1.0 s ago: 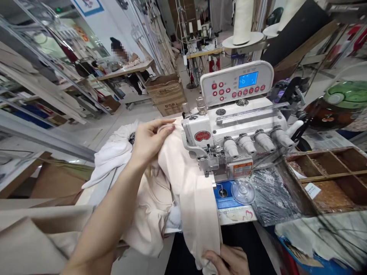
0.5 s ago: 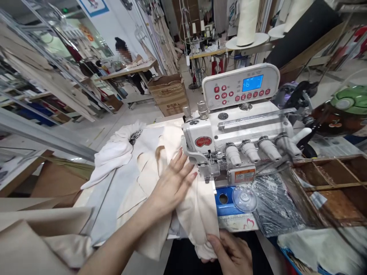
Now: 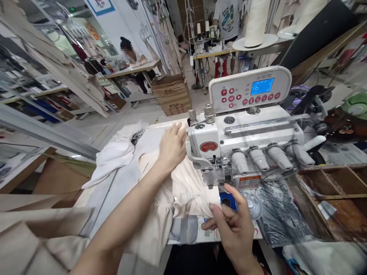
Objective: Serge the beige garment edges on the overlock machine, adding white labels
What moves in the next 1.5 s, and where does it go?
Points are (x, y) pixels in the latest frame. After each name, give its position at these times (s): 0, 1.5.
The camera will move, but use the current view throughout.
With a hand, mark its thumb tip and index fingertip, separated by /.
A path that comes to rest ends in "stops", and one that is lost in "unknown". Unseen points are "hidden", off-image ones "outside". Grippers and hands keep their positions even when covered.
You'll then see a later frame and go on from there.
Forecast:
beige garment: (175, 187) (149, 181)
right hand: (212, 205)/(220, 187) (208, 213)/(197, 199)

